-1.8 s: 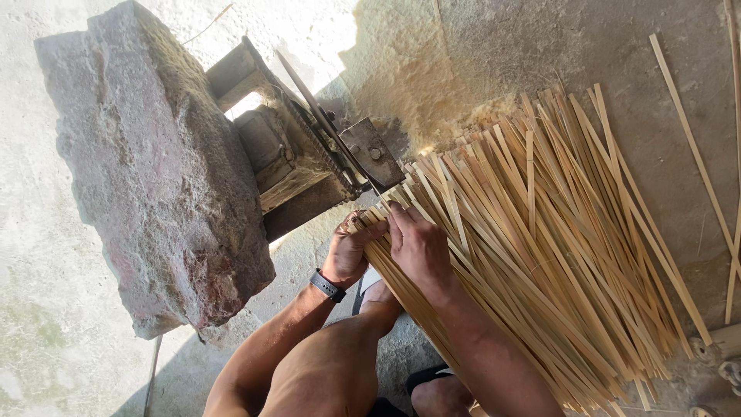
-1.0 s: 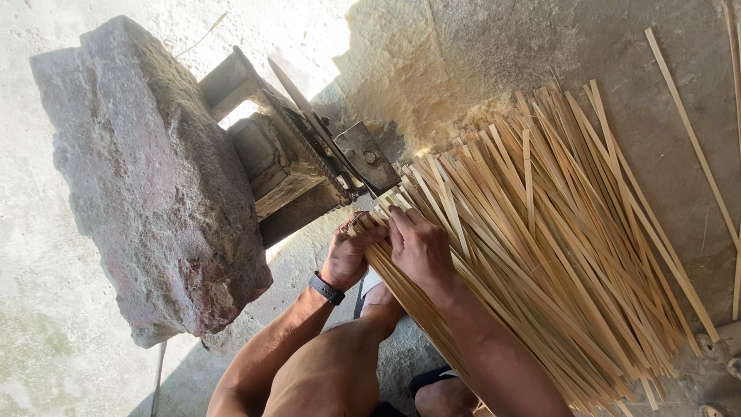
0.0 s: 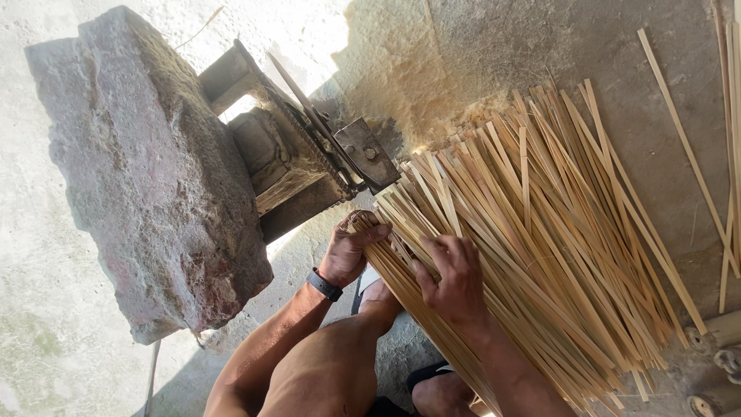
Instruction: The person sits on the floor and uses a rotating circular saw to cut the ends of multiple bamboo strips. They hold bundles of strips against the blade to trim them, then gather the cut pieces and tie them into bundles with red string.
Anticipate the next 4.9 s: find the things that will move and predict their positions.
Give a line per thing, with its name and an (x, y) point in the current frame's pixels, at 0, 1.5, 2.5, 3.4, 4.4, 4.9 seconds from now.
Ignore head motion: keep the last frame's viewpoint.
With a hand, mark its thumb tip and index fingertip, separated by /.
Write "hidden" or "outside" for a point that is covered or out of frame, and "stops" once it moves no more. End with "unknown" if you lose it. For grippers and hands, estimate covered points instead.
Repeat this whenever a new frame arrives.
right hand: (420, 263)/(429, 240) (418, 263)/(417, 252) (410, 239)/(410, 226) (415, 260)/(413, 251) (411, 235)/(416, 219) (414, 261)/(417, 257)

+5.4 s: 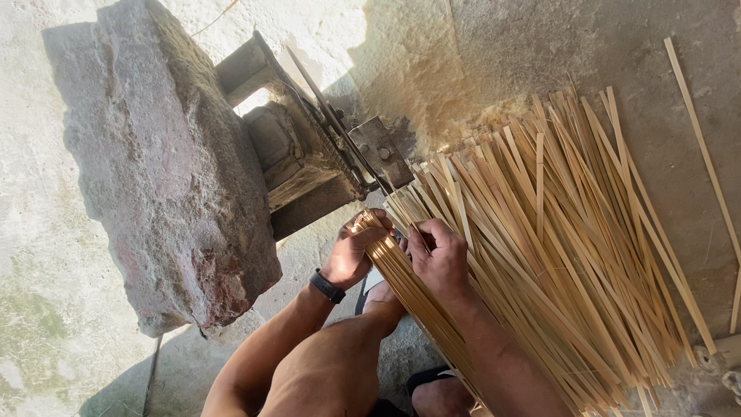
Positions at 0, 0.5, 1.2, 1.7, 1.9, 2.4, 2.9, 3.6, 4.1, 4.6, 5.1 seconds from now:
left hand: (381, 231)/(383, 217) (381, 233)/(383, 223) (385, 230)/(386, 223) (388, 235)/(391, 215) (387, 237)/(390, 218) (392, 234)/(392, 222) (385, 245)/(392, 212) (374, 246)/(393, 227) (390, 239)/(398, 227) (389, 228)/(391, 220) (379, 227)/(387, 220)
right hand: (411, 227)/(413, 231) (439, 239)/(446, 237) (399, 216)/(399, 202) (424, 247)/(421, 240) (406, 220)/(405, 210) (421, 274)/(431, 247) (431, 252)/(429, 239) (401, 216)/(403, 208) (427, 266)/(436, 244) (427, 257)/(426, 244) (397, 217)/(398, 202)

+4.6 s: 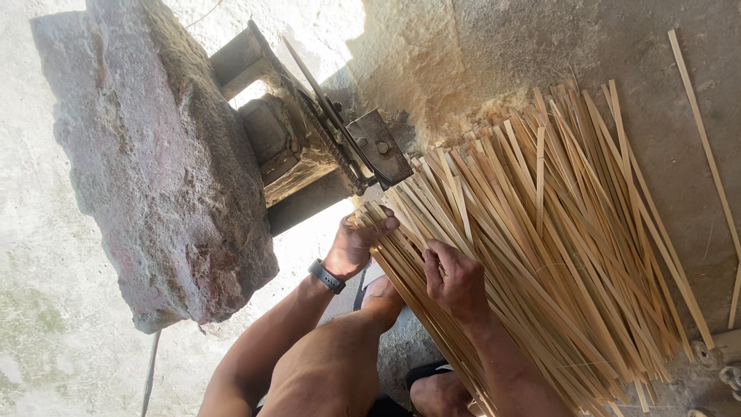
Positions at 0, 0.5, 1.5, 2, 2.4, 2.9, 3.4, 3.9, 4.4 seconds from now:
thin bamboo strip: hidden hidden hidden hidden hidden hidden hidden (461, 298) (530, 264)
left hand: (388, 222)/(390, 214) (377, 222)/(386, 214) (391, 227)/(393, 218) (386, 226)/(389, 211) (383, 226)/(385, 214) (384, 217)/(385, 212) (387, 224)/(392, 215) (387, 218)/(390, 207) (341, 223)/(377, 208)
right hand: (426, 251)/(425, 238) (396, 211)/(396, 196) (423, 231)/(425, 218) (434, 251)/(431, 243) (415, 225)/(415, 213) (425, 231)/(431, 221) (402, 216)/(403, 204) (424, 246)/(425, 231) (409, 222)/(413, 207)

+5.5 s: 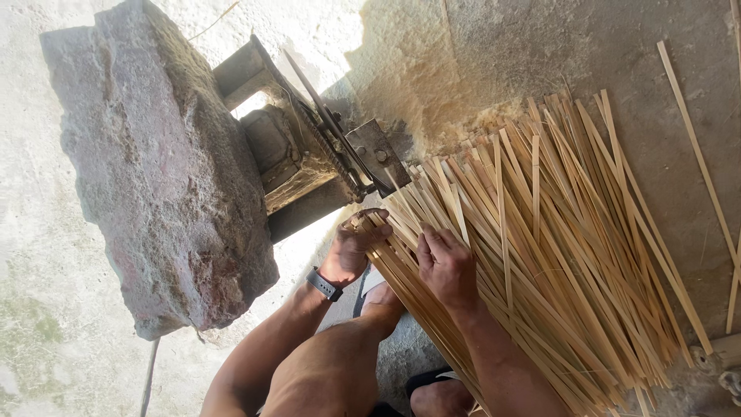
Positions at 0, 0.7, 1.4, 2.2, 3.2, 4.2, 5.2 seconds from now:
thin bamboo strip: (463, 284) (523, 299) stops
right hand: (420, 237)/(422, 223) (397, 222)/(401, 208) (409, 228)/(410, 217) (407, 227)/(408, 217) (421, 264)/(420, 251) (423, 266)/(430, 244) (427, 260)/(438, 241)

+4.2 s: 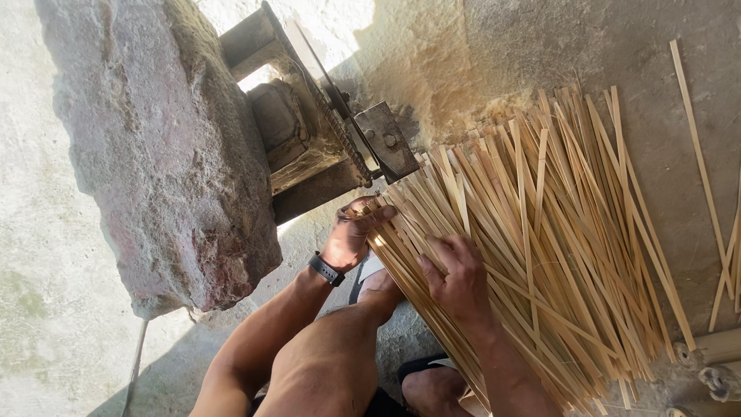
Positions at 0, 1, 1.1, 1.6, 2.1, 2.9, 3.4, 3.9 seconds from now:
left hand: (386, 211)/(386, 206) (391, 216)/(394, 216) (389, 215)/(393, 213) (384, 218)/(387, 207) (396, 215)/(400, 220) (388, 223)/(390, 209) (398, 220)/(399, 221) (390, 230)/(395, 227)
right hand: (427, 257)/(435, 235) (432, 251)/(443, 232) (421, 256)/(424, 243) (408, 211)/(410, 200) (419, 256)/(424, 232) (433, 226)/(430, 215) (443, 251)/(449, 233) (409, 206)/(410, 201)

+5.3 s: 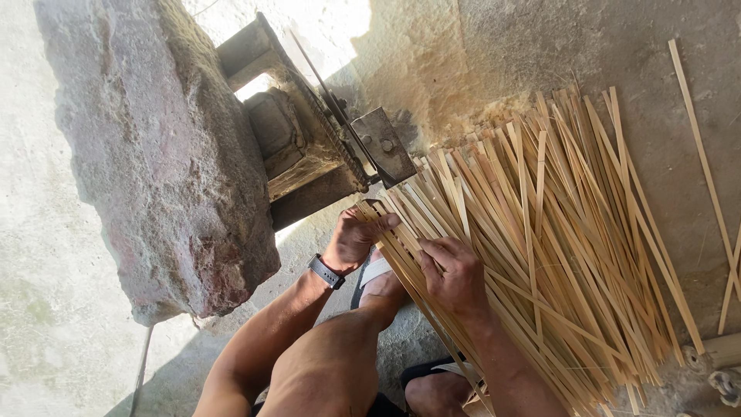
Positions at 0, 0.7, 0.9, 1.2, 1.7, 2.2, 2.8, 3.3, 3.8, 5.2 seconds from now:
left hand: (391, 221)/(394, 220) (392, 218)/(395, 213) (390, 224)/(396, 208) (393, 229)/(395, 219) (388, 219)/(390, 214) (387, 219)/(392, 215) (391, 220)/(394, 221) (384, 246)/(394, 230) (383, 220)/(389, 215) (391, 216)/(396, 209)
right hand: (423, 254)/(423, 239) (427, 251)/(434, 232) (416, 231)/(418, 220) (404, 210)/(405, 196) (423, 246)/(425, 237) (397, 204)/(405, 209) (446, 254)/(460, 229) (423, 246)/(421, 227) (426, 235)/(425, 216) (427, 254)/(433, 233)

